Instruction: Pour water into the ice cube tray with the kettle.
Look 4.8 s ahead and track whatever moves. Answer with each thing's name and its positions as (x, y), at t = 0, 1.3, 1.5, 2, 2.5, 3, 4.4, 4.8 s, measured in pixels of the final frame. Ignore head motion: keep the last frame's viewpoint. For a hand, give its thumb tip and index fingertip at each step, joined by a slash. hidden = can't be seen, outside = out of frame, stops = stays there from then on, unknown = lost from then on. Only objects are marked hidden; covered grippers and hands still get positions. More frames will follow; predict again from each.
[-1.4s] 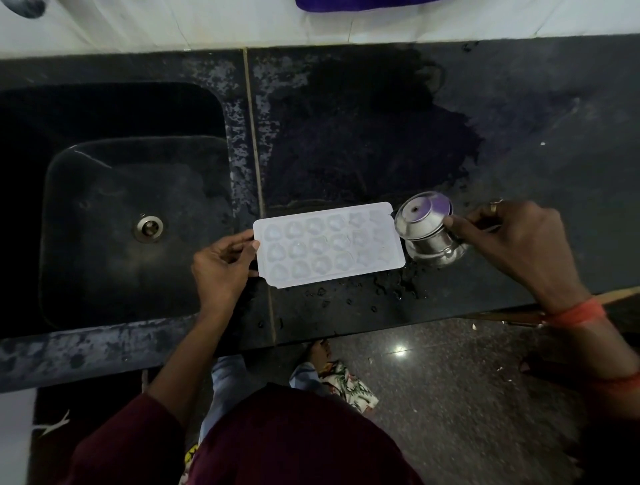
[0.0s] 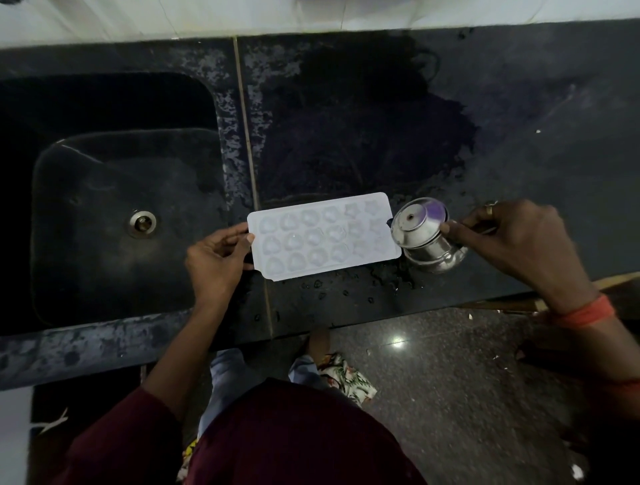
small steel kettle with lid: (429, 233) (432, 254) (430, 252) (428, 252) (422, 249) (415, 251) (410, 230) (410, 231)
right hand: (443, 224)/(456, 232) (446, 249)/(463, 254) (442, 247)/(458, 251) (443, 250)/(456, 253) (439, 247)/(453, 249) (430, 250)/(446, 252) (423, 226)/(441, 227) (424, 225)/(441, 227)

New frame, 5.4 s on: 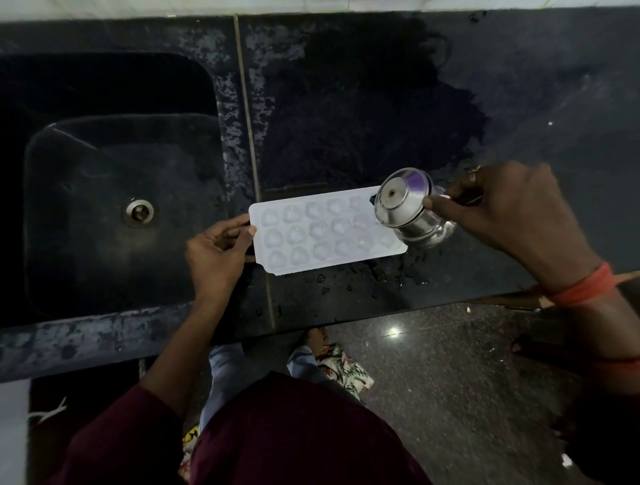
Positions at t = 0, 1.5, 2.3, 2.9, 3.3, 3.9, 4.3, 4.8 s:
small steel kettle with lid: (414, 206) (392, 197) (395, 198) (398, 202) (396, 218) (397, 223) (398, 226) (396, 238)
left hand: (250, 229)/(249, 218) (250, 231)/(248, 222) (249, 237)/(248, 227) (247, 238)/(249, 230) stops
right hand: (427, 199)/(445, 201) (406, 189)/(423, 188) (408, 190)/(429, 189) (414, 194)/(434, 193) (407, 213)/(429, 210) (406, 219)/(428, 217) (406, 221)/(428, 219) (404, 235)/(426, 232)

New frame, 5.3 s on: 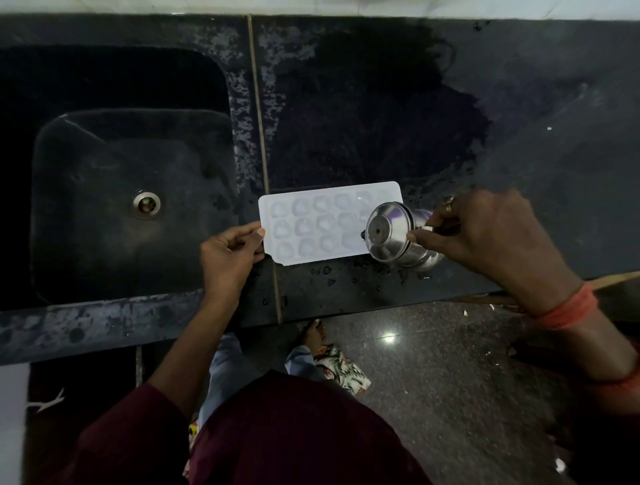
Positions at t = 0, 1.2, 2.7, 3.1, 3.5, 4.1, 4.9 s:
small steel kettle with lid: (402, 235) (383, 234) (375, 215) (373, 212) (371, 211) (372, 207) (365, 193)
right hand: (407, 231)/(427, 229) (388, 228)/(408, 226) (384, 212)/(402, 208) (382, 212)/(402, 211) (382, 212)/(399, 208) (379, 210)/(399, 207) (372, 194)/(394, 191)

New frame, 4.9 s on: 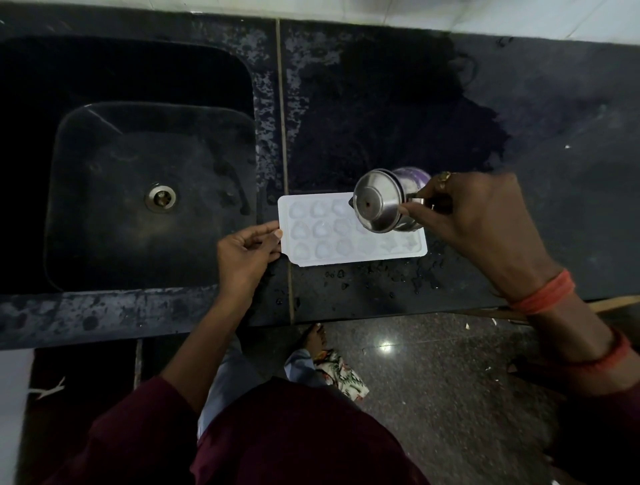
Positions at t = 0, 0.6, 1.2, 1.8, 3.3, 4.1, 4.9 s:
small steel kettle with lid: (391, 199) (394, 191) (393, 189) (391, 185) (369, 178) (366, 193) (375, 203)
right hand: (399, 201)/(419, 199) (399, 197)/(421, 192) (394, 199)/(419, 192) (392, 195)/(416, 189) (374, 194)/(387, 189) (371, 213)/(384, 206) (379, 227)/(393, 221)

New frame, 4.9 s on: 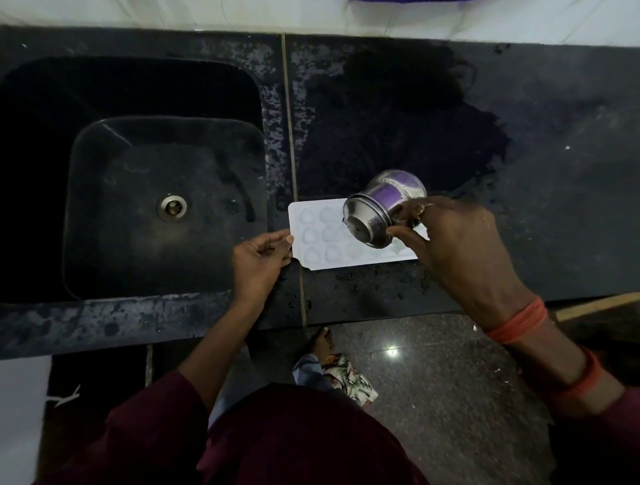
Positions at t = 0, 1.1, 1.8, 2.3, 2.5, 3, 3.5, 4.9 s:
small steel kettle with lid: (384, 207) (377, 223) (376, 224) (365, 228) (356, 230) (352, 224) (352, 222) (347, 204)
right hand: (388, 230)/(401, 224) (384, 251)/(398, 243) (386, 252)/(398, 243) (377, 253)/(388, 246) (369, 256)/(381, 246) (364, 253)/(377, 245) (366, 249)/(376, 242) (362, 231)/(370, 221)

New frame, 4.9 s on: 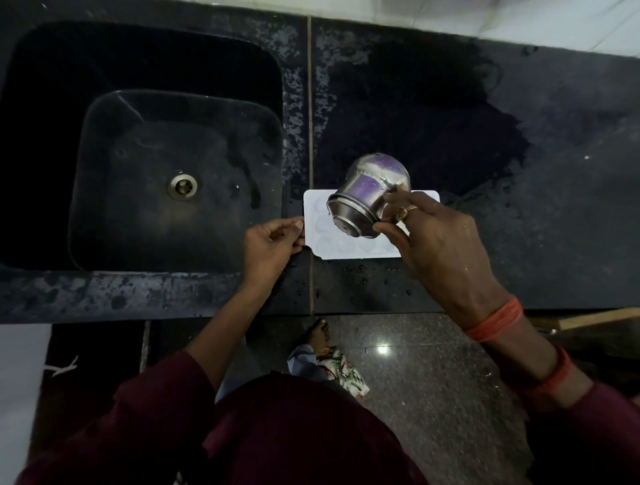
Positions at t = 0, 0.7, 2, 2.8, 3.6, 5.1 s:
small steel kettle with lid: (369, 194) (369, 190) (364, 169) (368, 165) (371, 167) (364, 145)
right hand: (382, 222)/(390, 213) (384, 221)/(388, 215) (377, 201)/(387, 188) (381, 198)/(386, 187) (384, 202)/(389, 194) (394, 155)/(390, 159)

